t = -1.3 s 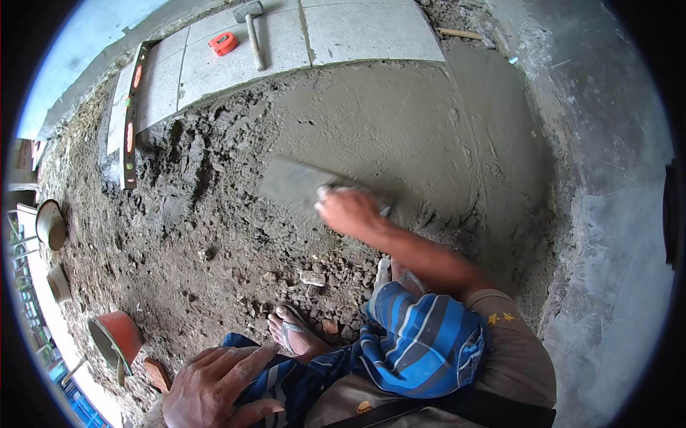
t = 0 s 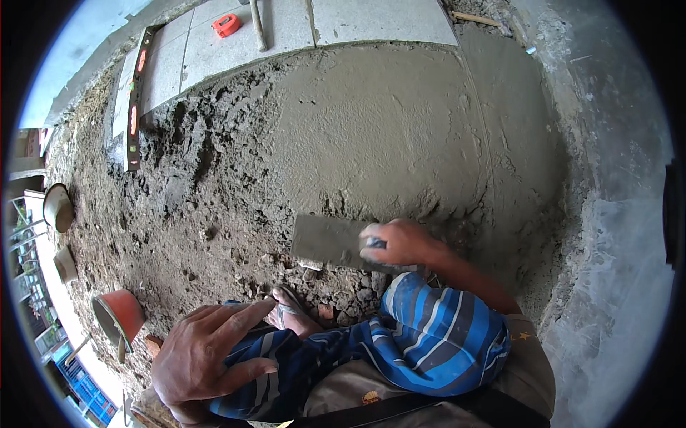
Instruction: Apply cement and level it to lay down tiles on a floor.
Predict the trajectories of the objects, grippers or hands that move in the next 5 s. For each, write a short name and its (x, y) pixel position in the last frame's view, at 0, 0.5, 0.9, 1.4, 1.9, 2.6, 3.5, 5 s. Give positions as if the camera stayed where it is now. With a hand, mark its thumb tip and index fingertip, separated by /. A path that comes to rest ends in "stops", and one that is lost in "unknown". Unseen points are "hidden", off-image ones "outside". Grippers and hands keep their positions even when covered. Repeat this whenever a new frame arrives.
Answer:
rectangular steel trowel: (348, 243) (380, 261) (387, 253) (513, 283) (501, 295) (520, 246) (450, 118) (364, 96)
left hand: (281, 371)/(266, 301) (284, 362)/(274, 299) (272, 340)/(278, 284) (280, 317)/(292, 265) (268, 294)/(281, 252) (297, 296)/(287, 240) (299, 292)/(283, 237) (299, 351)/(286, 286)
right hand: (371, 252)/(371, 234) (396, 270)/(394, 252) (407, 258)/(406, 241) (515, 288)/(520, 287) (506, 296)/(508, 297) (521, 255)/(526, 252) (454, 122)/(460, 122) (367, 94)/(376, 87)

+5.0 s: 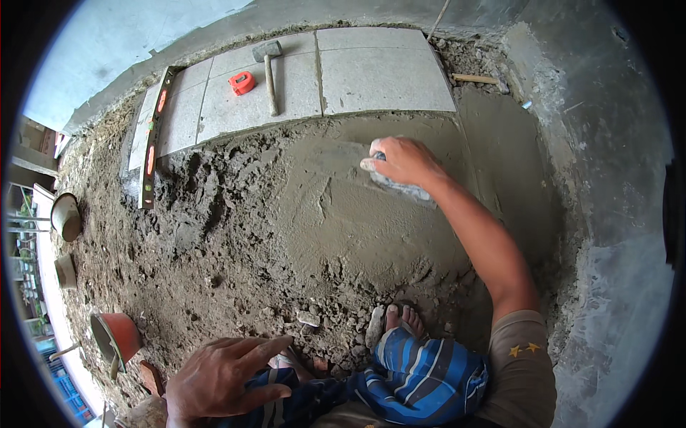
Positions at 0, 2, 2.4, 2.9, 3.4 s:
rectangular steel trowel: (364, 167) (478, 129) (500, 182) (483, 157) (513, 210)
right hand: (366, 167)/(376, 158) (483, 119)/(491, 115) (506, 174)/(508, 180) (484, 149)/(492, 150) (517, 206)/(522, 209)

